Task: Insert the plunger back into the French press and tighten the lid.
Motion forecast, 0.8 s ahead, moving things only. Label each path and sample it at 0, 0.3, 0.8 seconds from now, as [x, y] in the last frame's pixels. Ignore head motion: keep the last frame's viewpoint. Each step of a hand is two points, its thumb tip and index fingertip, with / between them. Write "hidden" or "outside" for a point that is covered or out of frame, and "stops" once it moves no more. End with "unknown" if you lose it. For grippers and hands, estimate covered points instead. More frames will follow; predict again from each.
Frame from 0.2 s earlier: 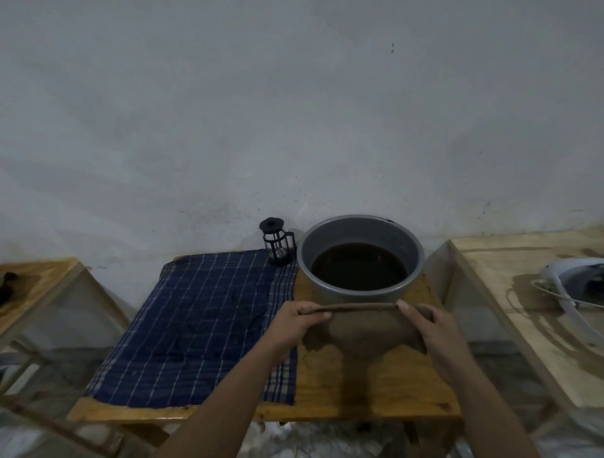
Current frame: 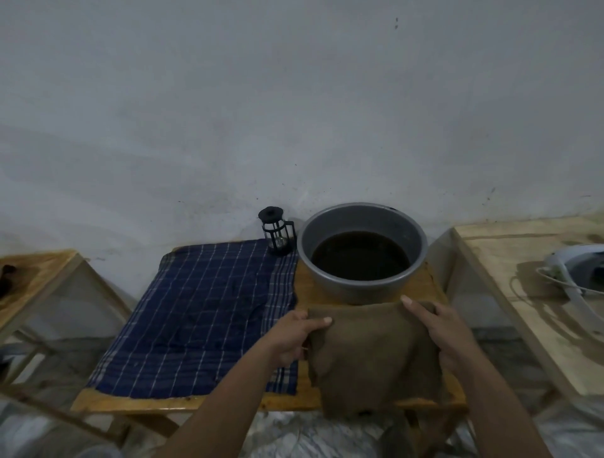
olive-brown cloth: [374, 357] [371, 376] [367, 358]
left hand: [333, 318]/[335, 319] [320, 337]/[302, 323] [320, 322]/[321, 317]
right hand: [400, 299]/[401, 309] [395, 329]/[408, 327] [396, 318]/[396, 317]

